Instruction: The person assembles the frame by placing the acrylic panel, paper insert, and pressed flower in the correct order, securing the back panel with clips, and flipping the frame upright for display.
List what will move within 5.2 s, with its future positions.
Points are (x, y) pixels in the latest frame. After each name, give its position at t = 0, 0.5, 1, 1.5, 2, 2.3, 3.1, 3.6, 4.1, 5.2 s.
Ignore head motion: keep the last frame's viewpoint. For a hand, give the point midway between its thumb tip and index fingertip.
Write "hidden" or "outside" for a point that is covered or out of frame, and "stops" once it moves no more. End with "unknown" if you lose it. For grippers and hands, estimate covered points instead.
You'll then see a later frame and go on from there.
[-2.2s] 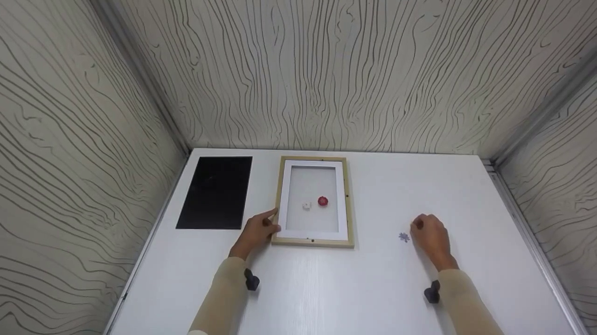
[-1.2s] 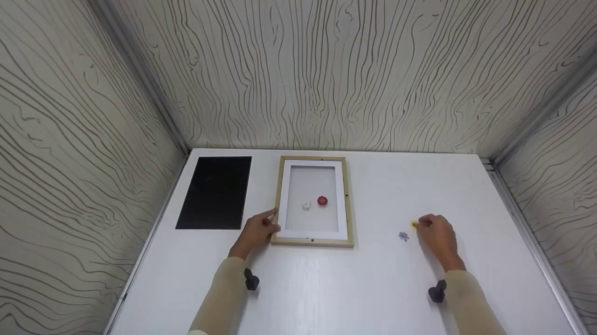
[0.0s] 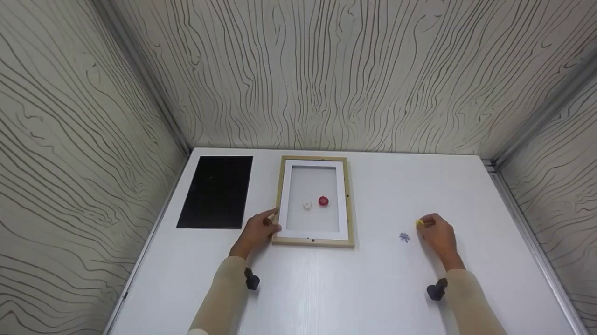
yellow pressed flower: (420, 223) (415, 220) (409, 209) (400, 201) (390, 197) (383, 195) (363, 192) (348, 191) (334, 189) (317, 189)
right hand: (427, 231) (424, 226) (418, 216) (410, 209) (399, 204) (392, 203) (372, 200) (357, 198) (343, 196) (327, 196)

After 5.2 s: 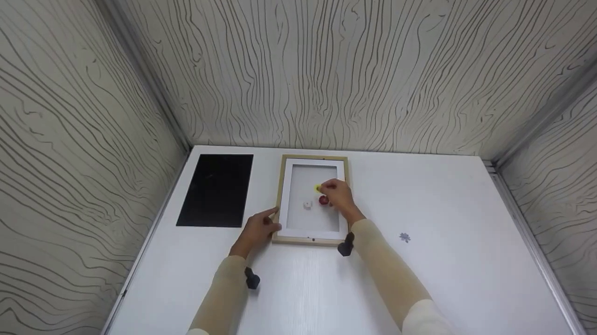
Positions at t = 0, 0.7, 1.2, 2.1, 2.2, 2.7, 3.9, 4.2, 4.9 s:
right hand: (328, 196) (323, 200) (326, 199) (330, 200) (331, 200) (347, 203) (392, 217) (403, 221) (418, 238)

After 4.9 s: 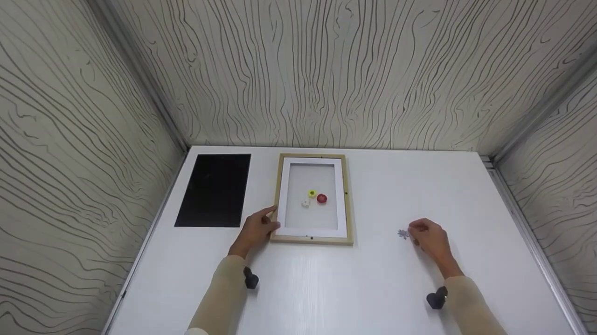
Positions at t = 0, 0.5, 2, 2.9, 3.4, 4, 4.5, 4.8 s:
purple pressed flower: (403, 234) (403, 234) (405, 230) (402, 220) (398, 217) (392, 212) (385, 203) (380, 199)
right hand: (416, 235) (412, 238) (414, 238) (411, 228) (409, 223) (401, 217) (393, 209) (388, 205)

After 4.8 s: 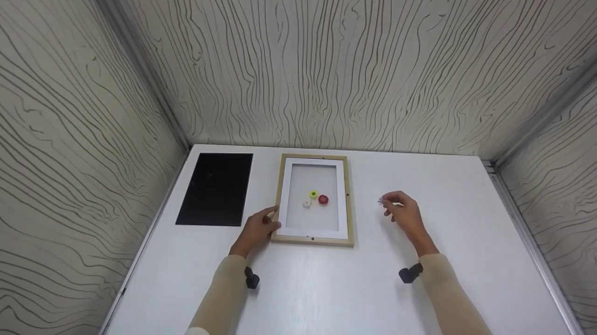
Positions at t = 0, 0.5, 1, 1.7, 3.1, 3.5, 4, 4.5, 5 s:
purple pressed flower: (382, 201) (373, 193) (367, 189) (353, 182) (333, 177) (329, 178) (325, 183) (325, 187) (324, 189)
right hand: (389, 207) (381, 200) (376, 196) (361, 189) (341, 185) (337, 185) (333, 190) stops

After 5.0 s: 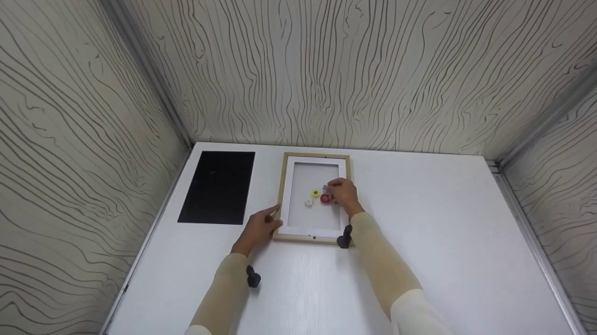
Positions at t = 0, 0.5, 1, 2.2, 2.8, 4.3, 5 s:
left hand: (288, 220) (288, 221) (288, 221) (288, 221) (283, 220) (223, 209) (196, 213)
right hand: (335, 194) (338, 192) (341, 188) (356, 204) (358, 214) stops

